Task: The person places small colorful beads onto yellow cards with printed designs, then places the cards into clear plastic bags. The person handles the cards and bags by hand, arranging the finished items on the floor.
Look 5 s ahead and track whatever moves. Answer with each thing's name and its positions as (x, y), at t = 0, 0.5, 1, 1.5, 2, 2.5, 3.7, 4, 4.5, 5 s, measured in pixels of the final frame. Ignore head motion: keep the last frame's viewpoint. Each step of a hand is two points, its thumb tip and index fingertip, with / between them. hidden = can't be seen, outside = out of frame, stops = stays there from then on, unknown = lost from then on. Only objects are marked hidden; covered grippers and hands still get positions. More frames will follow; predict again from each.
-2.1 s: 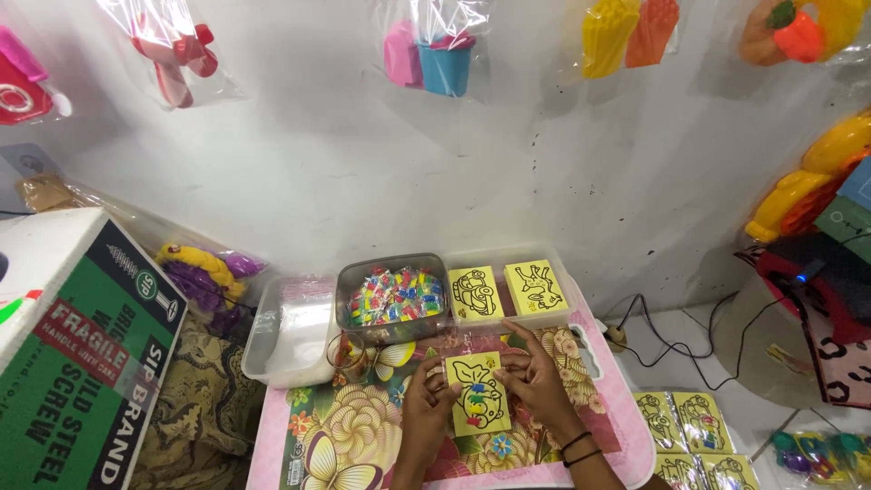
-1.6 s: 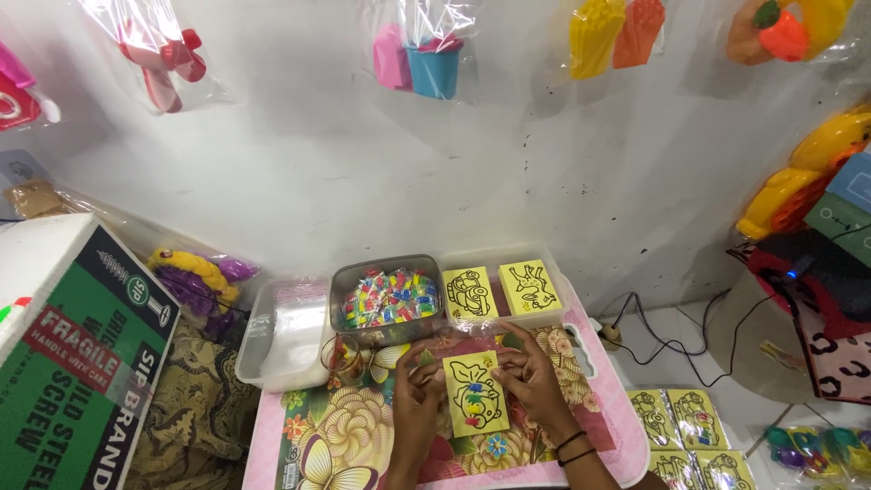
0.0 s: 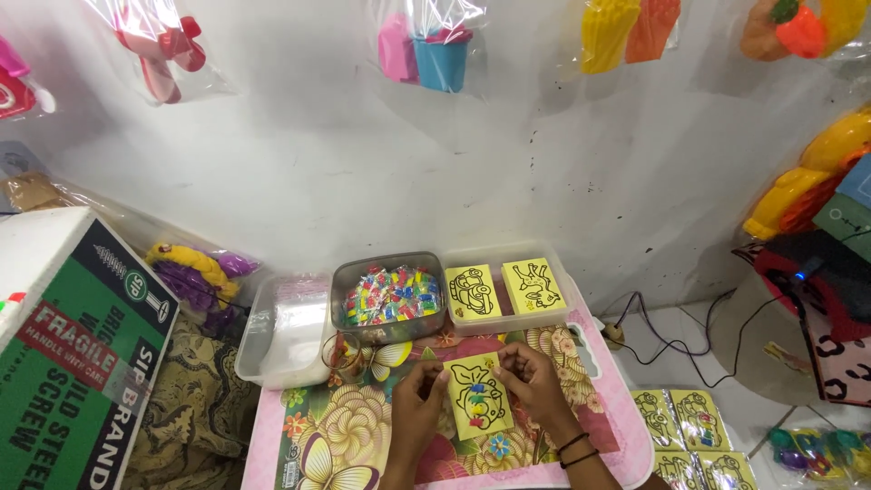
yellow fish card with beads in clear bag: (478, 395) (479, 403) (481, 403) (481, 402) (479, 406) (475, 409) (483, 408) (481, 406) (512, 371) (642, 393)
left hand: (448, 375)/(447, 371) (446, 374)/(447, 378) (442, 371)/(447, 380) (447, 376)/(450, 381) (447, 377)/(450, 367) (452, 381)/(455, 390) stops
right hand: (494, 373)/(496, 363) (498, 365)/(495, 367) (499, 364)/(496, 370) (499, 363)/(496, 368) (494, 374)/(494, 373) (490, 375)/(489, 378) (502, 358)/(502, 380) (487, 385)/(487, 366) (529, 352)/(529, 346) (667, 378)/(670, 359)

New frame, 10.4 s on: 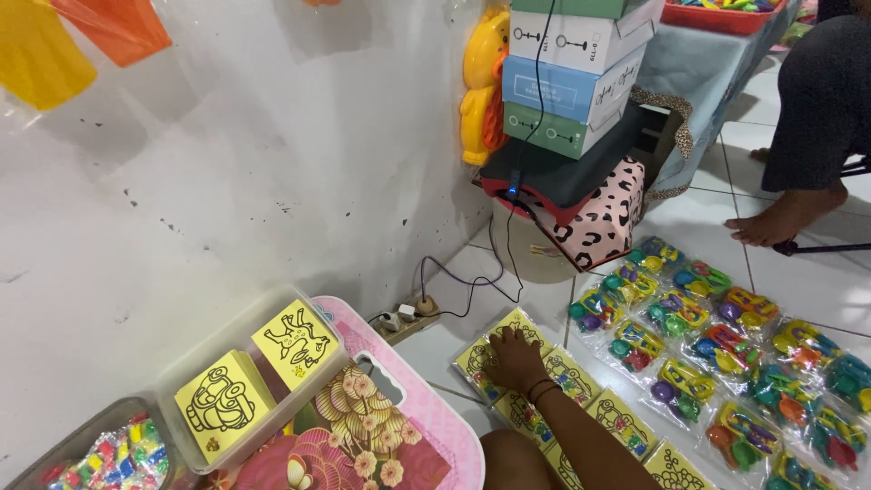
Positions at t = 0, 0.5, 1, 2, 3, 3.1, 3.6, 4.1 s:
right hand: (489, 367)/(495, 341) (502, 362)/(502, 338) (377, 386)/(373, 370) outside outside outside outside outside

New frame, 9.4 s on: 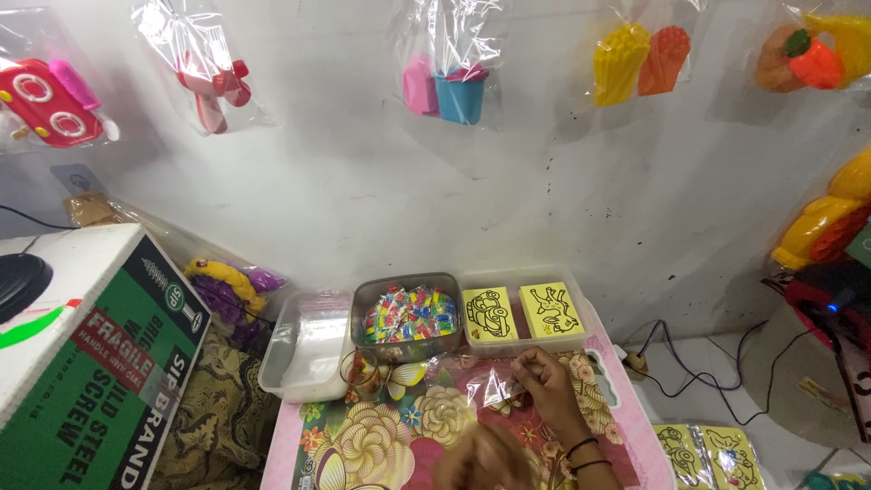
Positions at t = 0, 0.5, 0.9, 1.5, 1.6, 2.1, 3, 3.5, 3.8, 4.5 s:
left hand: (482, 435)/(505, 446) (426, 390)/(421, 389) (432, 375)/(423, 387) (438, 377)/(437, 368) (436, 380)/(436, 371) (433, 385)/(428, 381) (426, 393)/(432, 357) (442, 379)/(432, 391) (445, 388)/(432, 399) (446, 383)/(454, 371)

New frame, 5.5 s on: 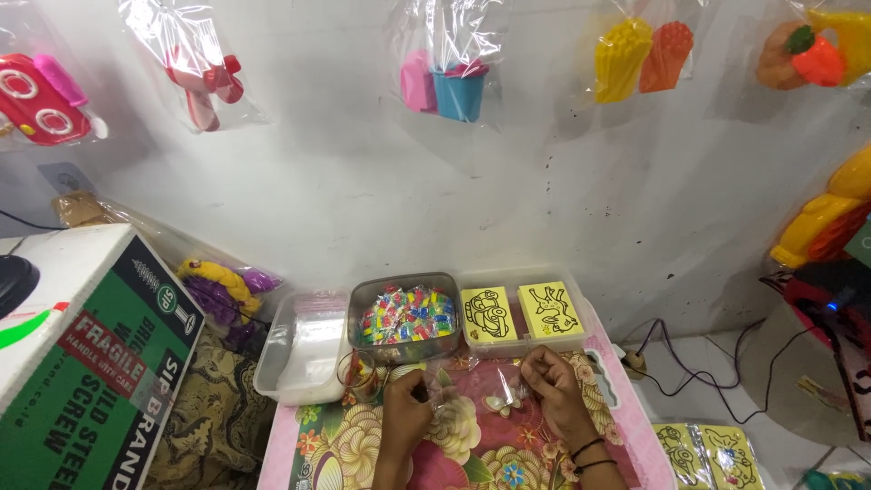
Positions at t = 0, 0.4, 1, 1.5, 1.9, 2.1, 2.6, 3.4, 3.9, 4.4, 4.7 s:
left hand: (447, 395)/(442, 395) (440, 383)/(431, 393) (426, 385)/(425, 368) (452, 395)/(434, 409) (464, 451)/(463, 446) (488, 477)/outside outside (435, 390)/(443, 398) (422, 378)/(445, 359) (444, 373)/(441, 385) (441, 377)/(443, 382)

